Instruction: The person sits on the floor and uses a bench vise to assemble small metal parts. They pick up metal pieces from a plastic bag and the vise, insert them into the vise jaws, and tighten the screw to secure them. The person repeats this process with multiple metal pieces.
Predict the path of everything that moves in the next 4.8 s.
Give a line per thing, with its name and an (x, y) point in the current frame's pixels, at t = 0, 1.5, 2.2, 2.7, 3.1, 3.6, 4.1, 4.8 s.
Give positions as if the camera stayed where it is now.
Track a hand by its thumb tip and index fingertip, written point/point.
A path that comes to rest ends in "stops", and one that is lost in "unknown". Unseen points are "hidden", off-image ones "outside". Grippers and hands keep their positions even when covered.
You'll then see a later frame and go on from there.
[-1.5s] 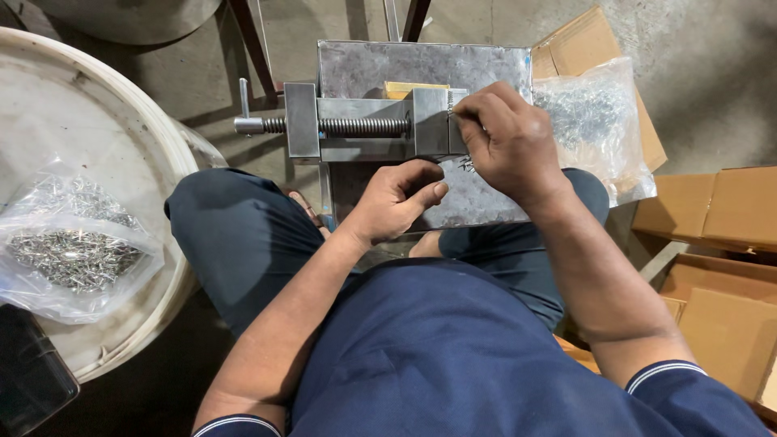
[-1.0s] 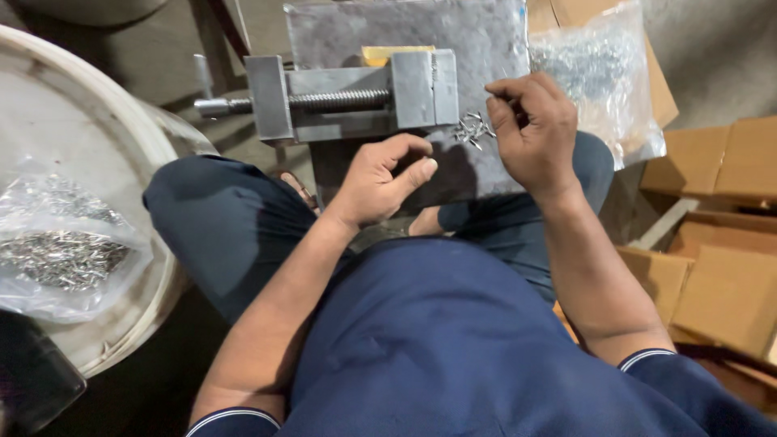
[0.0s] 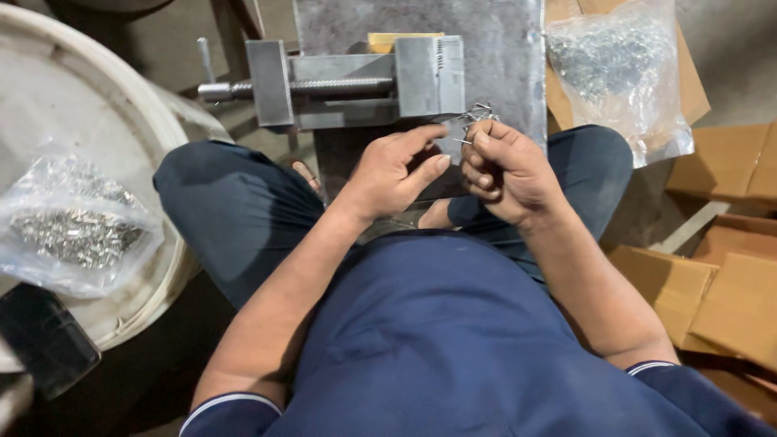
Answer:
small metal pin: (461, 141) (452, 57) (453, 70) stops
small metal pin: hidden hidden (489, 113) (492, 118) (454, 138) (449, 139) stops
left hand: (446, 161)/(444, 132) (443, 139)/(444, 130) (454, 151)/(451, 141) (450, 154)/(449, 140) (454, 161)/(448, 151) (444, 153)/(445, 136) (439, 147)/(440, 138) (437, 157)/(438, 150)
right hand: (485, 138)/(480, 143) (463, 59)/(462, 48) (493, 121)/(493, 111) (495, 121)/(493, 122) (467, 132)/(464, 137) (458, 137)/(456, 137) (454, 141)/(455, 137) (454, 152)/(459, 144)

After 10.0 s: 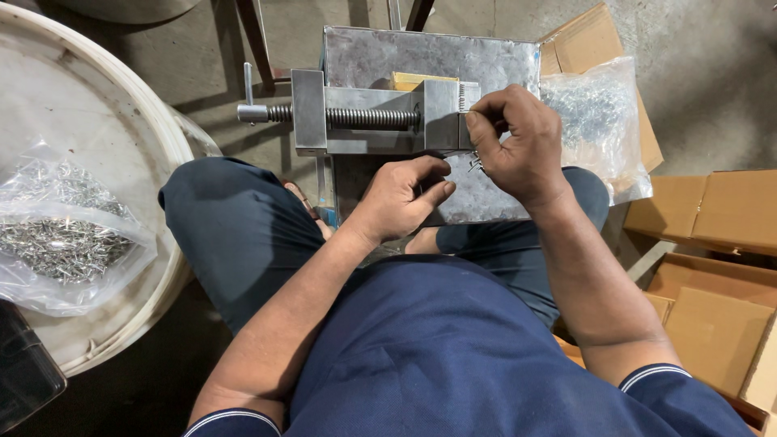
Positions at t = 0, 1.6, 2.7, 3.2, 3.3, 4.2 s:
small metal pin: hidden hidden hidden (480, 200) (480, 200) (493, 187)
left hand: (451, 188)/(449, 173) (472, 195)/(467, 184) (484, 208)/(480, 193) (476, 206)/(472, 190) (475, 210)/(478, 188) (469, 209)/(468, 186)
right hand: (472, 114)/(481, 114) (711, 421)/(707, 410) (513, 201)/(507, 187) (501, 211)/(502, 201) (499, 210)/(496, 200) (493, 195)/(498, 189)

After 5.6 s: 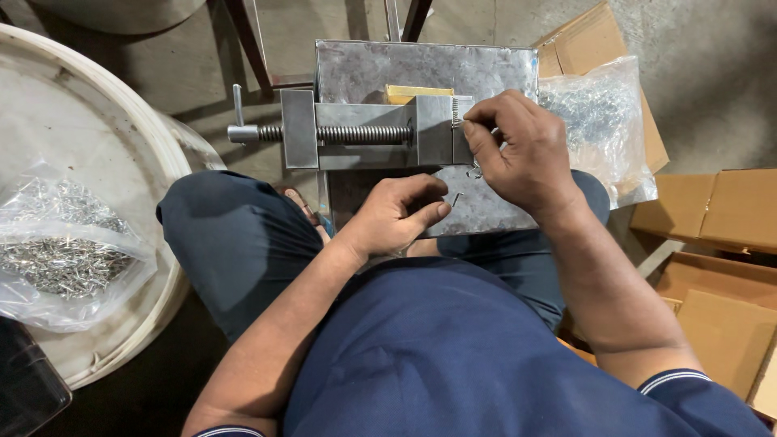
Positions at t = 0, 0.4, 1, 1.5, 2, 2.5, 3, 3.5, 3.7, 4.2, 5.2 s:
small metal pin: (456, 198) (456, 198) (458, 200) (460, 203) (451, 205) (470, 143) (459, 128) (458, 139) (454, 141) stops
left hand: (445, 210)/(446, 197) (443, 210)/(444, 197) (444, 211)/(444, 200) (453, 210)/(450, 199) (464, 217)/(451, 214) (451, 214)/(449, 194) (449, 215)/(447, 197) (449, 215)/(447, 197) (449, 214)/(446, 195) (447, 216)/(443, 200) (464, 226)/(456, 192)
right hand: (469, 121)/(474, 119) (464, 125)/(466, 120) (491, 193)/(491, 183) (463, 200)/(471, 193) (460, 202)/(461, 200) (478, 146)/(486, 143) (465, 131)/(474, 130) (463, 142)/(470, 137) (466, 146)/(467, 137) (500, 191)/(504, 184) (484, 194)/(480, 197)

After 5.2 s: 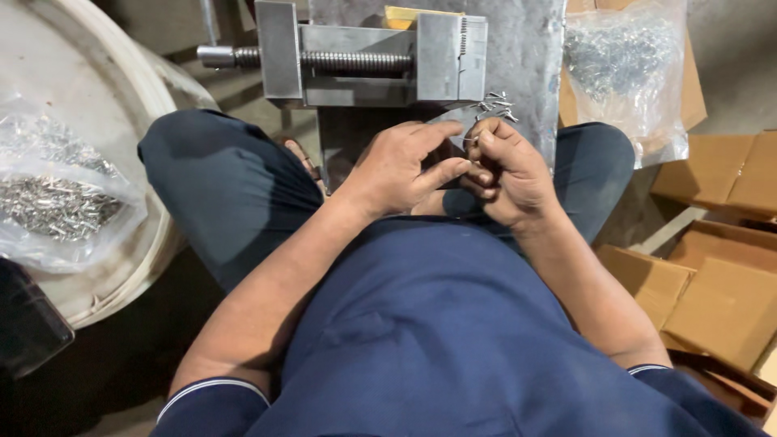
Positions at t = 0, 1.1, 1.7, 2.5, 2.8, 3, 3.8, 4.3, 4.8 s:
small metal pin: (470, 140) (450, 148) (464, 69) (456, 71) (456, 71) (456, 71) hidden hidden hidden
small metal pin: hidden hidden (436, 137) (442, 151) (444, 155) (469, 103) (454, 78) stops
left hand: (464, 167)/(458, 130) (446, 157)/(444, 155) (438, 144)/(438, 146) (441, 157)/(442, 161) (441, 164)/(442, 168) (438, 157)/(441, 150) (437, 152)/(438, 142) (441, 156)/(438, 148) (441, 158)/(442, 131)
right hand: (490, 135)/(485, 139) (457, 149)/(464, 144) (479, 68)/(487, 63) (451, 152)/(453, 138) (449, 156)/(452, 148) (478, 109)/(481, 106) (487, 79)/(487, 66) (487, 131)/(483, 117) (471, 127)/(473, 120)

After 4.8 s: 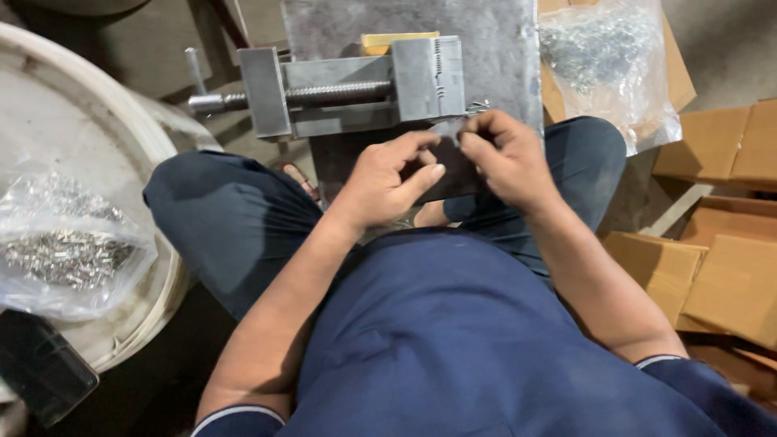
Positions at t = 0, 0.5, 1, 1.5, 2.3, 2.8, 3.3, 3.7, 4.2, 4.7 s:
small metal pin: (460, 135) (441, 156) (448, 93) (446, 90) (442, 97) stops
small metal pin: hidden hidden hidden hidden hidden hidden (473, 155) (467, 153) (454, 170) (435, 162)
left hand: (438, 171)/(436, 144) (435, 164)/(428, 166) (436, 164)/(434, 153) (436, 165)/(433, 154) (434, 166)/(431, 155) (437, 167)/(432, 156) (441, 168)/(435, 159) (443, 168)/(437, 159) (449, 173)/(441, 166) (428, 159)/(427, 169)
right hand: (463, 137)/(465, 130) (450, 157)/(454, 149) (458, 92)/(464, 85) (455, 91)/(460, 87) (493, 99)/(493, 91) (460, 142)/(461, 132) (491, 165)/(489, 154) (471, 168)/(481, 158) (458, 173)/(467, 165) (441, 170)/(446, 158)

